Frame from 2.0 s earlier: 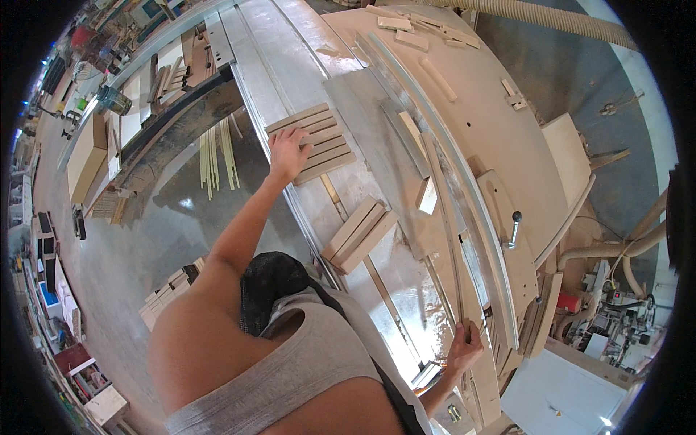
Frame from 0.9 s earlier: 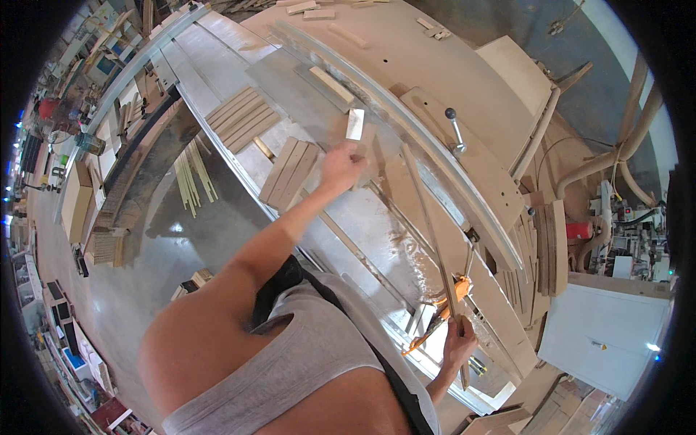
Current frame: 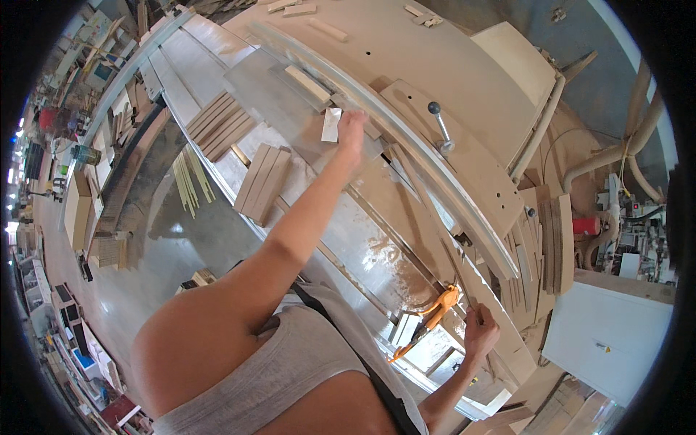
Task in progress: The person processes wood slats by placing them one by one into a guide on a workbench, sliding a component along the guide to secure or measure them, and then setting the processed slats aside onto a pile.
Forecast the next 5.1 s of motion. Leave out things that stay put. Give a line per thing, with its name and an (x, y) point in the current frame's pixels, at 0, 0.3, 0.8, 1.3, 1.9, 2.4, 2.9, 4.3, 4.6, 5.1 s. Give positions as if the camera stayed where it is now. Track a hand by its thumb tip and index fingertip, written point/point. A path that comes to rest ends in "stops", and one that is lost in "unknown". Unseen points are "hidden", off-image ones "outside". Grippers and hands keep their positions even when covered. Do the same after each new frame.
long thin wooden push stick: (449, 250) (455, 216) (425, 160) (389, 107) (397, 146) (439, 218) (447, 267) (412, 157) (382, 110) (394, 146)
short wooden slat: (357, 116) (347, 108) (315, 84) (273, 55) (265, 31) (368, 109) (364, 131) (309, 77) (269, 53) (276, 54)
left hand: (364, 114)/(364, 115) (361, 114)/(359, 112) (288, 94)/(288, 89) (274, 52)/(265, 55) (266, 37)/(264, 38) (361, 117)/(362, 106) (373, 146)/(372, 133) (302, 94)/(296, 89) (271, 64)/(262, 65) (271, 47)/(265, 51)
right hand: (471, 310)/(479, 307) (479, 276)/(487, 271) (473, 222)/(483, 213) (421, 146)/(431, 140) (427, 208)/(437, 206) (444, 302)/(449, 306) (449, 332)/(454, 335) (448, 207)/(458, 200) (419, 151)/(429, 146) (424, 202)/(434, 201)

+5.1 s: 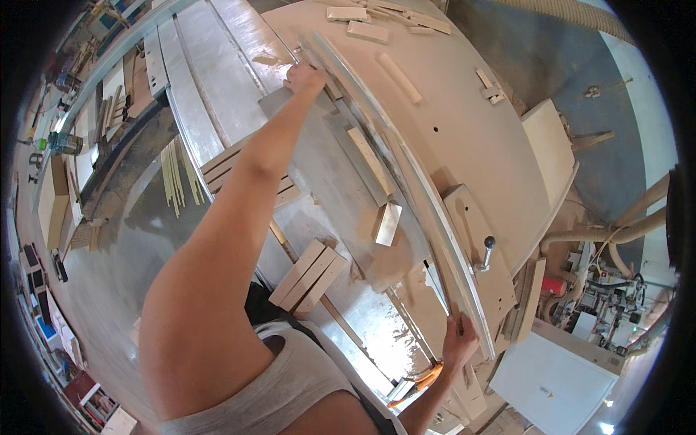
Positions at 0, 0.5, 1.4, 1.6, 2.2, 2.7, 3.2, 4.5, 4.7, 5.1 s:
long thin wooden push stick: (437, 252) (416, 275) (407, 317) (408, 324) (403, 359) (406, 366) (390, 369) (377, 364) (374, 363) (373, 334)
short wooden slat: (324, 80) (275, 128) (257, 182) (252, 195) hidden hidden hidden hidden hidden hidden
short wooden slat: (322, 285) (322, 285) (322, 285) (322, 285) (322, 285) (361, 311) (407, 339) (308, 290) (303, 297) (296, 299)
left hand: (320, 68)/(309, 68) (279, 140)/(274, 131) (265, 184)/(263, 173) (302, 230)/(292, 214) (262, 203)/(260, 196) (359, 261)/(346, 238) (399, 363)/(396, 331) (317, 298)/(320, 278) (305, 307)/(315, 288) (293, 312)/(304, 301)
right hand: (453, 318)/(459, 316) (427, 349)/(434, 347) (411, 377)/(415, 377) (410, 383)/(414, 382) (400, 381)/(400, 382) (398, 385)/(398, 386) (381, 389)/(381, 388) (373, 383)/(375, 379) (363, 382)/(367, 377) (367, 372)/(373, 366)

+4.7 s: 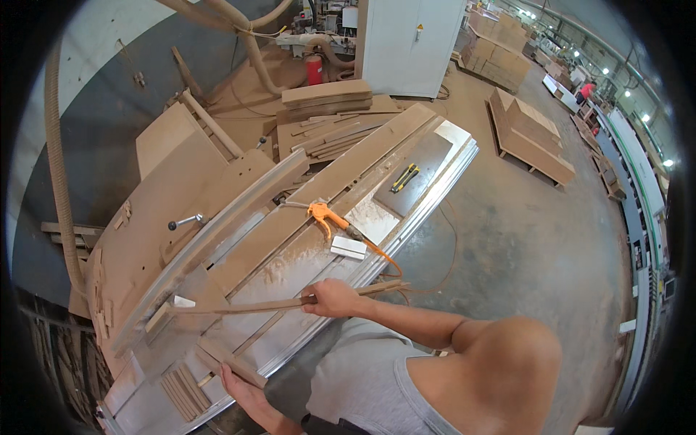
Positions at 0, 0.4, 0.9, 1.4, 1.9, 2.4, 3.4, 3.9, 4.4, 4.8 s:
long thin wooden push stick: (277, 304) (261, 305) (230, 283) (204, 325) (201, 309) (205, 265) (232, 220) (262, 224) (270, 214) (269, 213)
short wooden slat: (232, 363) (228, 369) (239, 371) (285, 413) (261, 387) (240, 365) (222, 305) (192, 282) (193, 276) (193, 273)
left hand: (222, 365)/(222, 354) (225, 374)/(220, 364) (244, 373)/(233, 362) (289, 412)/(271, 414) (263, 383)/(249, 385) (240, 364)/(234, 367) (229, 308)/(217, 311) (197, 279)/(196, 281) (197, 259)/(195, 264) (201, 251)/(202, 257)
right hand: (308, 310)/(310, 303) (304, 304)/(305, 296) (250, 278)/(257, 277) (215, 317)/(211, 319) (226, 289)/(228, 290) (231, 260)/(237, 257) (280, 220)/(278, 219) (326, 201)/(324, 198) (327, 187)/(323, 184) (330, 186)/(326, 183)

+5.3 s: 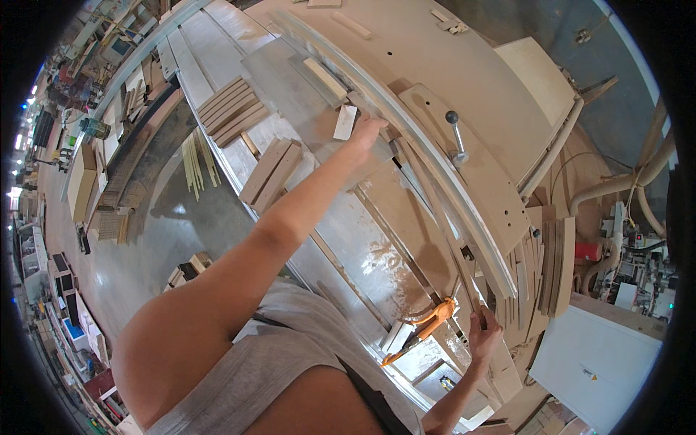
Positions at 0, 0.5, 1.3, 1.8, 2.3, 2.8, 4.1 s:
long thin wooden push stick: (451, 245) (456, 215) (411, 110) (421, 146) (471, 223) (456, 257) (459, 244)
short wooden slat: (372, 117) (367, 104) (294, 44) (284, 35) (375, 114) (379, 132) (368, 116)
left hand: (388, 122)/(378, 114) (374, 133)/(375, 122) (290, 47)/(285, 48) (289, 35)/(286, 35) (375, 124)/(384, 127) (390, 151)/(389, 138) (380, 124)/(375, 115)
right hand: (476, 317)/(482, 310) (484, 282)/(491, 271) (443, 161)/(450, 152) (445, 206)/(453, 200) (455, 317)/(453, 330) (452, 348)/(455, 347) (484, 323)/(490, 319)

